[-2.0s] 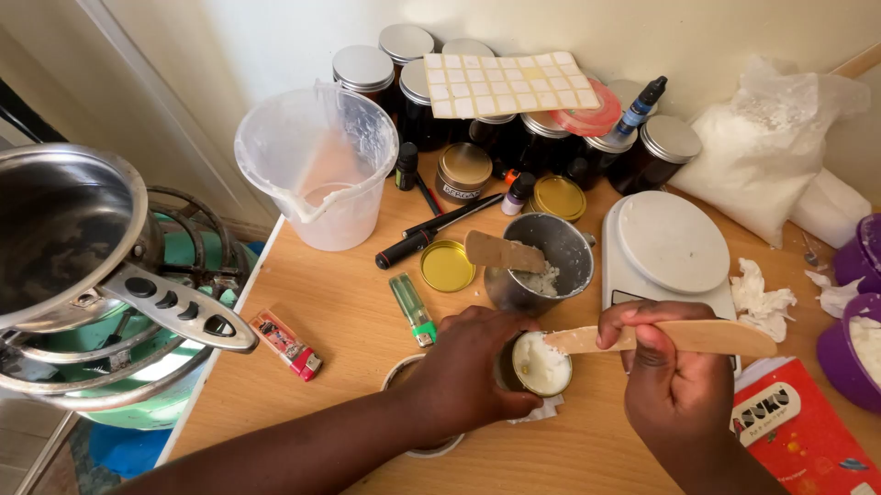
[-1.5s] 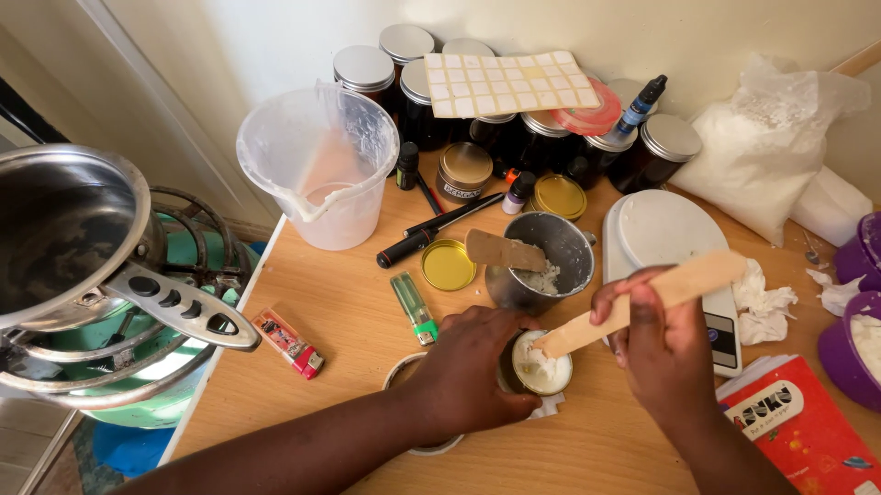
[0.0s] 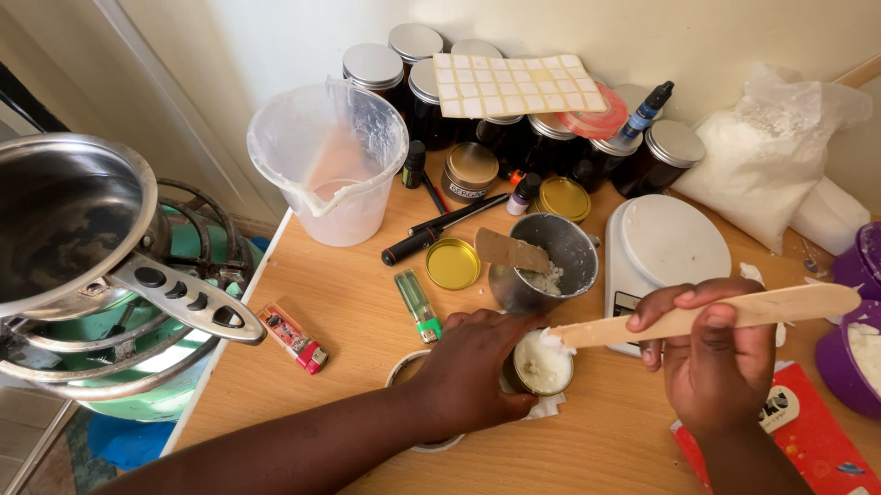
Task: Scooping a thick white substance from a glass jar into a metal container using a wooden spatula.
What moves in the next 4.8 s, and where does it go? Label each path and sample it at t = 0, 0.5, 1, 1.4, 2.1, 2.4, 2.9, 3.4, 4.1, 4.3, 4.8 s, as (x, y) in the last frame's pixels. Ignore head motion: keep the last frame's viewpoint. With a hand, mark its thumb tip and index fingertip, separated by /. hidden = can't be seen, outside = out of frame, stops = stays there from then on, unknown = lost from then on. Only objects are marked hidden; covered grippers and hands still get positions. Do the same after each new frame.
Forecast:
clean flat wooden spatula: (702, 318) (700, 357) (703, 360) (695, 364) (685, 337) (685, 331) (661, 334) (660, 341) (642, 311) (665, 333) (648, 358)
right hand: (718, 310)/(688, 305) (689, 352)/(668, 340) (690, 350)/(665, 341) (678, 355)/(661, 346) (670, 319)/(654, 320) (674, 312)/(657, 316) (651, 317)/(637, 320) (650, 326)/(637, 328) (668, 298)/(627, 299) (667, 334)/(641, 311) (632, 352)/(615, 342)

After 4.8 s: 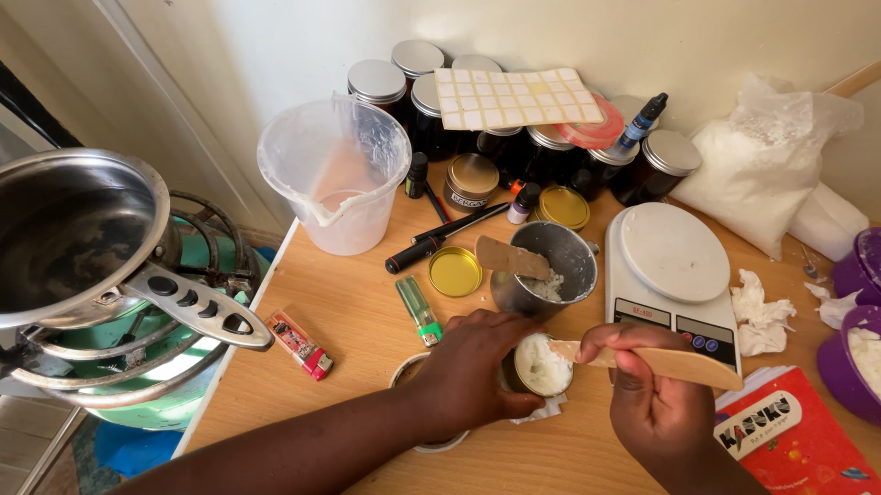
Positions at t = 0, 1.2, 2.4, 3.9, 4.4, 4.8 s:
clean flat wooden spatula: (644, 360) (634, 313) (631, 374) (659, 352) (655, 346) (672, 334)
right hand: (629, 355)/(612, 345) (638, 293)/(624, 304) (612, 373)/(594, 356) (627, 346)/(611, 341) (629, 337)/(615, 338) (645, 322)/(634, 327)

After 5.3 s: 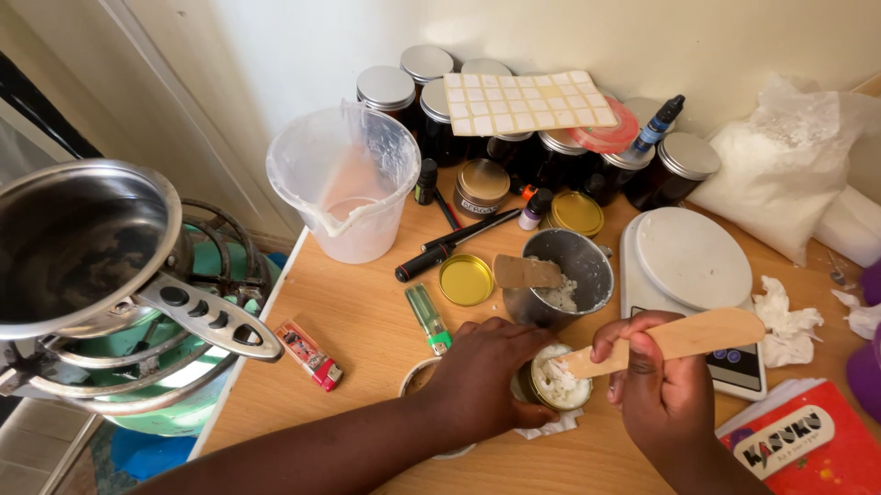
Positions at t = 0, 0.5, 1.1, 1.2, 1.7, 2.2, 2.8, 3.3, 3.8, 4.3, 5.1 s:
clean flat wooden spatula: (661, 342) (671, 373) (665, 345) (662, 350) (680, 414) (665, 379) (676, 364) (716, 359) (675, 370) (667, 340) (692, 346)
right hand: (640, 337)/(627, 336) (642, 362)/(627, 350) (642, 341)/(630, 339) (640, 347)/(626, 341) (646, 400)/(633, 382) (633, 373)/(623, 364) (649, 360)/(640, 335) (688, 354)/(672, 342) (644, 362)/(632, 356) (643, 333)/(628, 333) (672, 347)/(650, 342)

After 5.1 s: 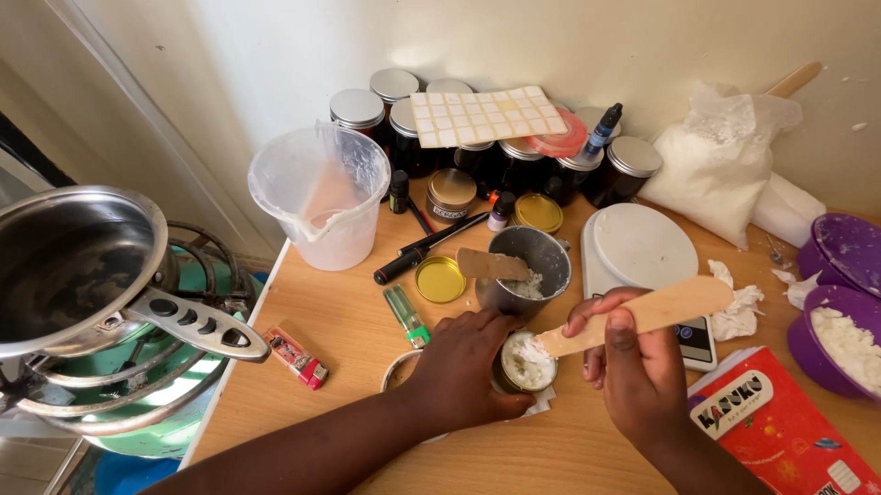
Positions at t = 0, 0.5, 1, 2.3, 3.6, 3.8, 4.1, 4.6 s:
clean flat wooden spatula: (633, 316) (597, 375) (593, 353) (622, 346) (611, 314) (609, 300) (604, 302) (590, 337)
left hand: (527, 404)/(522, 322) (525, 409)/(527, 341) (524, 407)/(527, 342) (528, 407)/(528, 337) (527, 413)/(520, 330) (526, 409)/(521, 325) (524, 407)/(526, 334) (528, 407)/(525, 339)
right hand: (616, 318)/(599, 317) (571, 368)/(560, 356) (570, 348)/(552, 344) (594, 340)/(576, 335) (680, 280)/(625, 281) (672, 261)/(627, 247) (650, 262)/(616, 265) (675, 353)/(607, 349)

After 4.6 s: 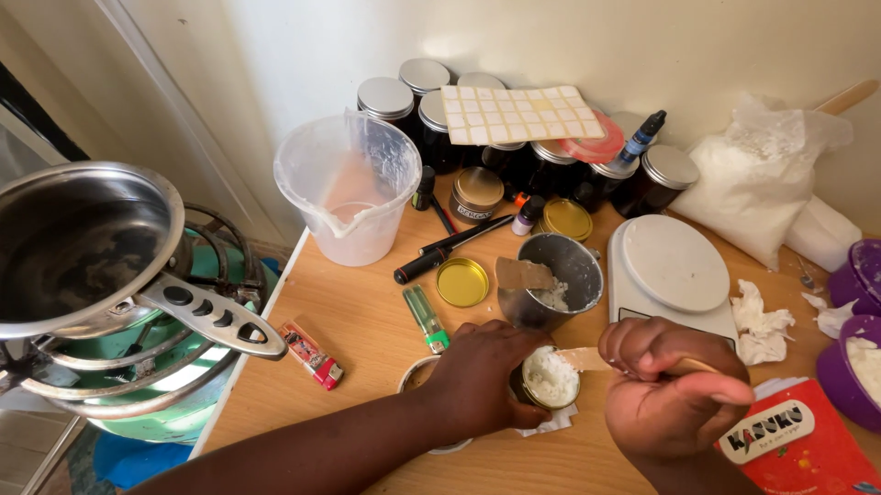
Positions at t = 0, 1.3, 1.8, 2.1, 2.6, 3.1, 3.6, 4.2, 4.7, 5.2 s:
clean flat wooden spatula: (637, 362) (629, 311) (646, 331) (649, 347) (630, 346) (629, 318) (642, 312) (661, 332) (638, 342) (635, 314)
right hand: (742, 390)/(651, 374) (735, 269)/(664, 291) (753, 305)/(676, 319) (748, 340)/(678, 338) (694, 343)/(644, 347) (701, 280)/(652, 301) (728, 254)/(678, 283) (750, 306)/(682, 321) (687, 313)/(640, 331) (693, 259)/(652, 285)

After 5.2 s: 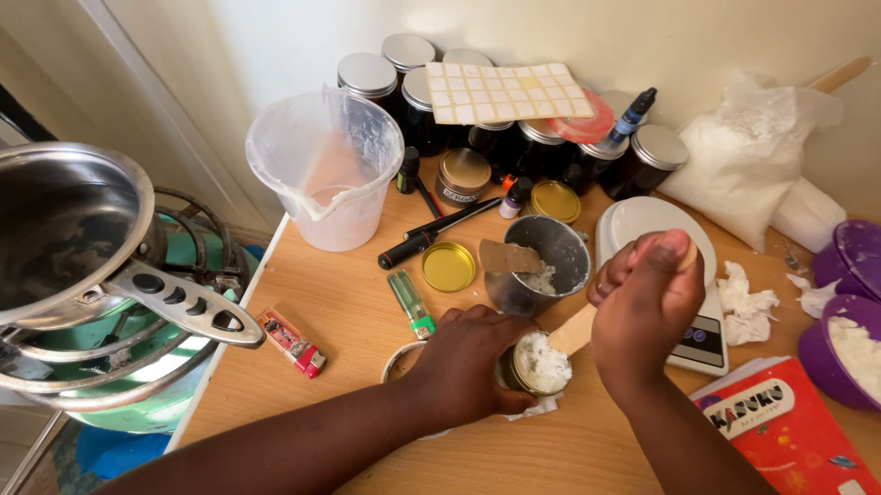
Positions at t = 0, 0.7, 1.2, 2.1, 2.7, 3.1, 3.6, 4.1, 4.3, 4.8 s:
clean flat wooden spatula: (621, 297) (674, 293) (689, 272) (715, 236) (696, 260) (685, 252) (691, 273) (683, 254) (691, 267) (694, 267)
small gold-rimmed jar of white substance: (537, 364) (554, 369) (657, 270) (558, 196) (564, 209) stops
left hand: (537, 408)/(537, 332) (552, 411)/(560, 329) (627, 305)/(649, 251) (534, 221)/(594, 172) (536, 220)/(608, 199) (535, 222)/(607, 198) (536, 217)/(606, 196) (541, 218)/(606, 195) (534, 214)/(602, 192) (548, 206)/(606, 186)
right hand: (680, 240)/(638, 267) (735, 239)/(698, 247) unknown

